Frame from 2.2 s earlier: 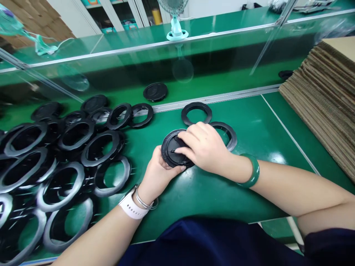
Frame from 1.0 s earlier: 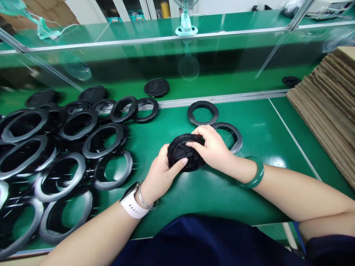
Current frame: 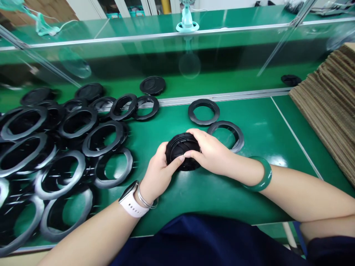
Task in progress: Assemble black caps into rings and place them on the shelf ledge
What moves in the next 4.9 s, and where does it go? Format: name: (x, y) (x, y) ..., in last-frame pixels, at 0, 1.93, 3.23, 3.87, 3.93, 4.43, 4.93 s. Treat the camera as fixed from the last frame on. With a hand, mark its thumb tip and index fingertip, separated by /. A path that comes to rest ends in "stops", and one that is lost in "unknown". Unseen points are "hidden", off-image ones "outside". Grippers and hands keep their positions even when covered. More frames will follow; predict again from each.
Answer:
black ring with fitted cap: (184, 151) (208, 56) (183, 77) stops
black plastic ring: (204, 112) (173, 146) (178, 140) (168, 131) (166, 131) (176, 141) (175, 139)
black round cap: (291, 80) (291, 80) (266, 82) (257, 81) (257, 80) (191, 128) (183, 139)
left hand: (183, 155)/(177, 146) (182, 161)/(186, 143) (171, 147)/(172, 141) (167, 139)/(169, 132) (163, 138)/(166, 132) (167, 142)/(173, 140) (179, 156)/(169, 144)
right hand: (187, 152)/(185, 136) (209, 83)/(210, 75) (265, 81)/(268, 80) (260, 76)/(261, 79) (259, 76)/(260, 77) (193, 126)/(197, 126) (185, 138)/(185, 139)

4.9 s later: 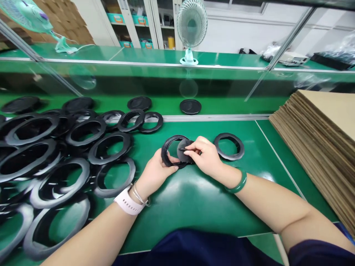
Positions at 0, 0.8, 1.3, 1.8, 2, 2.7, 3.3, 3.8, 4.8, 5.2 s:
black plastic ring: (176, 151) (181, 155) stops
black round cap: (186, 151) (184, 155) (184, 155) (183, 155) (183, 155) (183, 157) (178, 157) (177, 158) (184, 156) (186, 155)
left hand: (180, 166)/(171, 156) (185, 171)/(175, 156) (186, 171)/(176, 157) (185, 171)/(175, 157) (185, 171)/(175, 157) (185, 173)/(175, 158) (185, 173)/(175, 159) stops
right hand: (186, 151)/(187, 152) (184, 158)/(182, 157) (183, 157)/(183, 156) (184, 159)/(183, 158) (184, 157)/(183, 157) (184, 158)/(183, 158) (184, 159)/(184, 159) stops

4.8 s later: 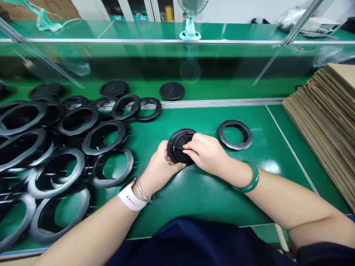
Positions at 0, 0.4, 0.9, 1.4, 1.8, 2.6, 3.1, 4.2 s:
left hand: (187, 164)/(176, 149) (188, 165)/(177, 149) (187, 164)/(176, 147) (188, 163)/(176, 147) (188, 164)/(177, 147) (183, 153)/(176, 142) stops
right hand: (186, 149)/(185, 149) (186, 149)/(186, 151) (185, 150)/(186, 151) (188, 149)/(180, 139) (188, 150)/(179, 139) (188, 137)/(188, 136) (187, 139)/(189, 138) (185, 141)/(186, 137)

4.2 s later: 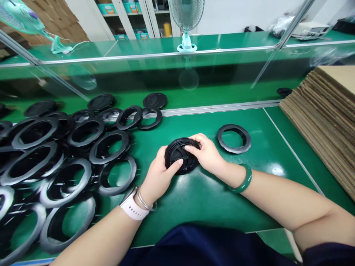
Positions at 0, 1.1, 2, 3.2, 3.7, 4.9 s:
black plastic ring: (183, 155) (183, 155) (183, 155) (181, 155) (180, 154) (195, 94)
black plastic ring: (234, 139) (234, 139) (234, 139) (234, 139) (234, 139) (193, 172)
black round cap: (183, 155) (183, 155) (183, 155) (181, 155) (180, 154) (195, 94)
left hand: (181, 159)/(175, 149) (180, 157)/(174, 149) (180, 157)/(174, 151) (179, 157)/(172, 154) (178, 155)/(171, 151) (195, 195)/(209, 181)
right hand: (185, 147)/(186, 143) (185, 147)/(189, 144) (186, 147)/(191, 144) (182, 155)/(186, 142) (182, 149)/(184, 140) (198, 100)/(200, 93)

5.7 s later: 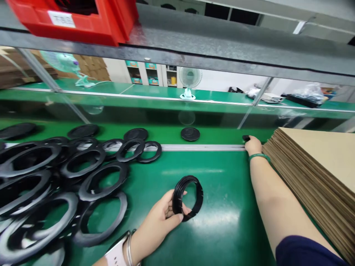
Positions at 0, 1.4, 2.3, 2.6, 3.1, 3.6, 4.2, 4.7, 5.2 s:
black plastic ring: (188, 197) (179, 191) (182, 192) (182, 192) (183, 191) (183, 192) (184, 192) (185, 192) (186, 194)
black round cap: (246, 138) (184, 193) (186, 193) (185, 192) (185, 191) (186, 192) (190, 192) stops
left hand: (186, 216)/(186, 195) (184, 211)/(177, 191) (186, 214)/(176, 191) (187, 213)/(176, 191) (186, 212)/(175, 193) (186, 212)/(175, 192) (187, 212)/(175, 194) (184, 206)/(175, 187) (183, 203)/(175, 188)
right hand: (244, 137)/(246, 137) (186, 192)/(182, 191) (189, 195)/(186, 198) (188, 195)/(185, 196) (188, 194)/(184, 196) (190, 193)/(180, 189) (186, 193)/(178, 187) (188, 181)/(187, 179) (188, 184)/(190, 184)

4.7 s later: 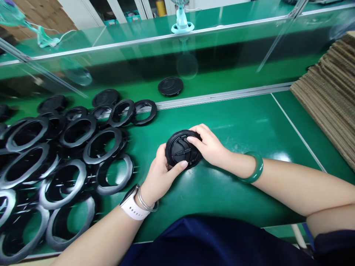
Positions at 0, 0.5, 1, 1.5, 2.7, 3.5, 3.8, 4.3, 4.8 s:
black plastic ring: (184, 149) (184, 151) (182, 152) (182, 154) (191, 110) (187, 83) stops
black round cap: (184, 149) (184, 151) (182, 152) (182, 154) (191, 110) (187, 83) stops
black plastic ring: (143, 112) (143, 112) (143, 112) (143, 112) (143, 112) (143, 111) (164, 112) (195, 134) (202, 126)
black plastic ring: (122, 113) (122, 113) (122, 113) (122, 113) (122, 113) (123, 115) (145, 118) (182, 140) (189, 139)
black plastic ring: (103, 145) (103, 145) (103, 145) (103, 145) (103, 145) (103, 145) (103, 145) (103, 145) (115, 146)
left hand: (185, 161)/(176, 145) (184, 159)/(175, 146) (180, 155)/(174, 146) (180, 156)/(177, 148) (174, 149)/(176, 145) (190, 168)/(189, 154) (193, 173)/(191, 158) (211, 204)/(213, 196) (206, 204)/(210, 199)
right hand: (189, 137)/(187, 135) (188, 141)/(191, 140) (179, 159)/(182, 137) (180, 159)/(184, 141) (200, 101)/(199, 103) (134, 128)/(122, 110) (152, 127)/(147, 117) (175, 148)/(165, 138) (121, 161)/(112, 156)

